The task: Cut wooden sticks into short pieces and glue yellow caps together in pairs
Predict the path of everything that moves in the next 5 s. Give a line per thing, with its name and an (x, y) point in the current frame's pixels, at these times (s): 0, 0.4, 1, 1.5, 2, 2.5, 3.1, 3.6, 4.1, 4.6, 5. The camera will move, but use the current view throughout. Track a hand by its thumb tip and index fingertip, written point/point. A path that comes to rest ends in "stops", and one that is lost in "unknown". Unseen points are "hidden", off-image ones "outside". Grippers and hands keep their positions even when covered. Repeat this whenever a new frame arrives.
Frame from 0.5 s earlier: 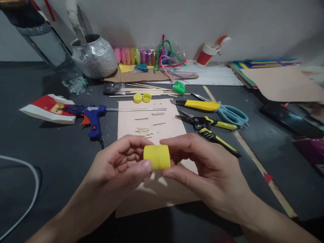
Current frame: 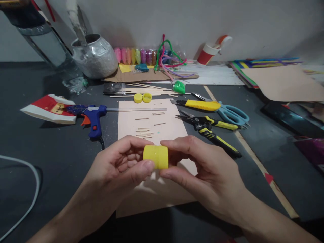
left hand: (159, 159)/(158, 147) (151, 153)/(156, 145) (155, 156)/(157, 149) (157, 157)/(157, 147) (156, 157)/(156, 145) (159, 163)/(148, 133) (151, 167)/(155, 136) (151, 168)/(164, 140) (152, 169)/(165, 138) (166, 173)/(163, 139) (170, 174)/(159, 140)
right hand: (158, 174)/(159, 153) (161, 174)/(158, 149) (161, 177)/(156, 154) (161, 176)/(157, 155) (162, 176)/(159, 153) (162, 165)/(163, 145) (161, 177)/(161, 142) (161, 177)/(161, 146) (160, 182)/(162, 150) (164, 175)/(165, 146) (168, 166)/(164, 152)

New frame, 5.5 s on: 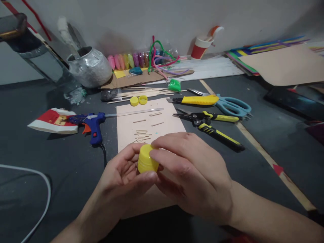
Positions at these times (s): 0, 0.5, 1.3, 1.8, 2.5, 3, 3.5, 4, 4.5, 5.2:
joined pair of yellow caps: (148, 160) (149, 161) (153, 163) (168, 140) (151, 161) (149, 158) (148, 160) (148, 155) (147, 158) (148, 160)
left hand: (162, 167)/(157, 152) (159, 169)/(161, 154) (144, 151)/(157, 142) (129, 148)/(147, 144) (159, 176)/(150, 145) (155, 164)/(150, 153) (155, 164)/(152, 154) (152, 160)/(146, 148) (150, 161)/(146, 151) (152, 165)/(149, 146)
right hand: (155, 169)/(148, 157) (154, 170)/(146, 154) (155, 176)/(149, 150) (170, 150)/(169, 128) (151, 176)/(152, 155) (162, 163)/(148, 148) (157, 170)/(150, 153) (153, 161)/(150, 145) (149, 168)/(149, 152) (151, 176)/(148, 152)

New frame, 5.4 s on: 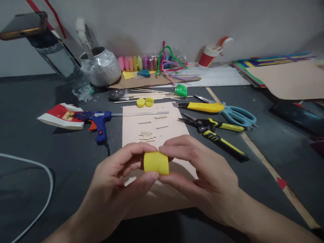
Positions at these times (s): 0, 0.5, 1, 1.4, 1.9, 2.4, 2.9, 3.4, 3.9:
joined pair of yellow caps: (156, 163) (160, 160) (159, 155) (157, 164) (161, 164) (160, 162) (156, 148) (157, 154) (153, 152)
left hand: (157, 171)/(158, 151) (155, 169)/(151, 139) (155, 164)/(150, 138) (166, 175)/(158, 149) (160, 170)/(163, 147) (151, 166)/(162, 147) (158, 163)/(156, 134) (157, 160)/(157, 144) (151, 159)/(148, 144)
right hand: (159, 178)/(158, 153) (164, 174)/(162, 151) (164, 170)/(163, 149) (157, 182)/(159, 152) (162, 184)/(160, 153) (161, 179)/(162, 152) (158, 160)/(159, 145) (155, 165)/(156, 149) (215, 107)/(214, 99)

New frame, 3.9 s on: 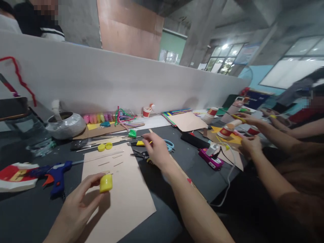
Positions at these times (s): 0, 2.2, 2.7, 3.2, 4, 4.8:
joined pair of yellow caps: (106, 183) hidden hidden (109, 187) (100, 177) (101, 188)
blue-handled scissors: (168, 144) (184, 134) (184, 136) (163, 139) (158, 136) (158, 136)
right hand: (140, 144)/(140, 139) (179, 134)/(175, 132) (176, 134)/(174, 133) (165, 140)/(166, 139) (120, 169)/(120, 157) (100, 192)/(95, 179)

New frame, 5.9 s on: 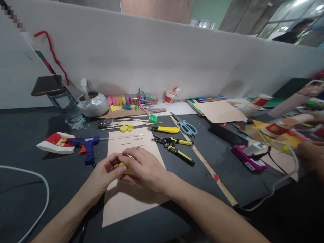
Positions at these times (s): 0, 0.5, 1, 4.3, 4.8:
joined pair of yellow caps: (125, 168) (120, 166) (128, 166) (138, 163) (140, 166)
left hand: (128, 164)/(129, 158) (125, 162)/(124, 154) (128, 166)/(129, 157) unknown
right hand: (121, 175)/(118, 159) (122, 176)/(117, 157) (136, 163)/(130, 148) unknown

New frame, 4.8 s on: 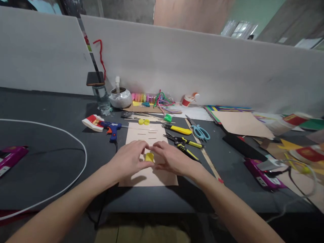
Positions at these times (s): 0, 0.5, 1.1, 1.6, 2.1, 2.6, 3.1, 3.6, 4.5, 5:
joined pair of yellow caps: (149, 157) (147, 159) (149, 162) (146, 164) (146, 169) (147, 168) (148, 165) (147, 164) (147, 163) (146, 160)
left hand: (152, 162)/(149, 153) (148, 152)/(148, 146) (148, 154)/(150, 149) (149, 154)/(149, 152) (149, 157)/(147, 154) (151, 153)/(150, 150) (151, 153)/(150, 145) (151, 153)/(150, 146) (150, 153)/(148, 147) (146, 150)/(147, 143)
right hand: (155, 166)/(148, 150) (147, 155)/(148, 149) (147, 153)/(145, 146) (146, 155)/(143, 145) (145, 159)/(141, 148) (145, 155)/(144, 150) (148, 153)/(145, 145) (147, 156)/(143, 142) (147, 154)/(146, 146) (146, 154)/(146, 142)

